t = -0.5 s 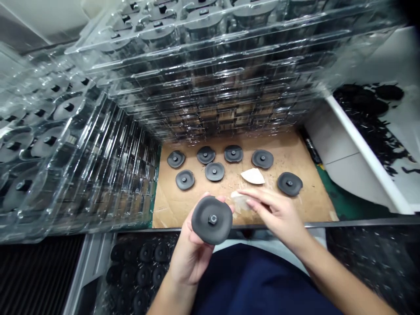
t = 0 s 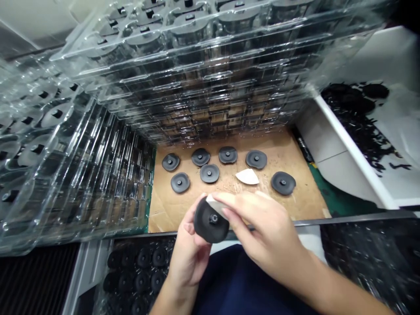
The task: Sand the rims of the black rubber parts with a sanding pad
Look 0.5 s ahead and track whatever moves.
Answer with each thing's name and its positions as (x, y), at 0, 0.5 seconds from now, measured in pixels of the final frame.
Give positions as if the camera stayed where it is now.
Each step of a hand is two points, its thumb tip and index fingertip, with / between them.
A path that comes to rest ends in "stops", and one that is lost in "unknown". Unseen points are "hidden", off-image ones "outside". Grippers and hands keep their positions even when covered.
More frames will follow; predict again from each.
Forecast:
cream triangular sanding pad: (218, 205) (238, 250)
right hand: (231, 215)/(213, 201) (239, 240)/(224, 231)

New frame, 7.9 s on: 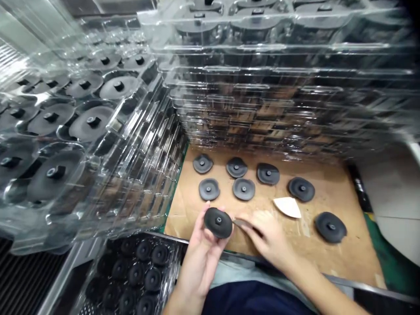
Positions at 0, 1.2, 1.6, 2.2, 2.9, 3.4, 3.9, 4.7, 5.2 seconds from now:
black rubber disc: (218, 222) hidden (281, 247) (278, 248) (278, 242) (278, 253) (286, 271) (304, 312) (290, 294)
cream triangular sanding pad: (259, 218) (269, 251) (287, 228) (303, 255) (306, 237) (342, 262) (295, 313) (305, 246) (291, 238)
right hand: (246, 223)/(236, 218) (306, 261)/(266, 255) (289, 225)/(277, 216) (316, 260)/(291, 255) (302, 241)/(289, 225) (337, 268)/(320, 243) outside/(299, 305) (309, 248)/(292, 232) outside

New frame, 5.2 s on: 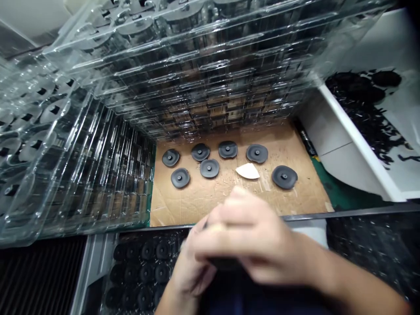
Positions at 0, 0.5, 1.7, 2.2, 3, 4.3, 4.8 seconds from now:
black rubber disc: (214, 230) (209, 223) (231, 244) (228, 226) (216, 210) hidden (223, 241)
cream triangular sanding pad: (237, 196) (229, 194) (222, 223) (242, 203) hidden (229, 219) (228, 208)
right hand: (219, 241)/(193, 252) (230, 195)/(220, 191) (235, 227)/(209, 238) (248, 200)/(237, 196) unknown

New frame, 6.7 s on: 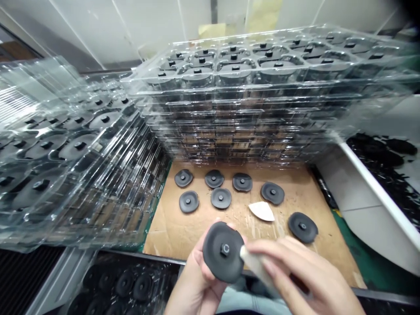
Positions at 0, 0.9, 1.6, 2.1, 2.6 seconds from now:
black rubber disc: (224, 251) (227, 245) (240, 269) outside outside
left hand: (214, 261)/(216, 226) (237, 266)/(185, 220) (240, 296)/(237, 251) outside outside

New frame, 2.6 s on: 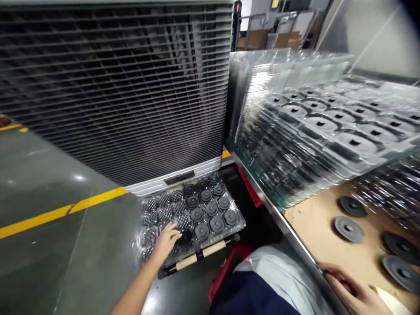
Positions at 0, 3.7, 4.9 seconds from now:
cream triangular sanding pad: (392, 303) (392, 303) outside
left hand: (180, 232)/(180, 227) outside outside

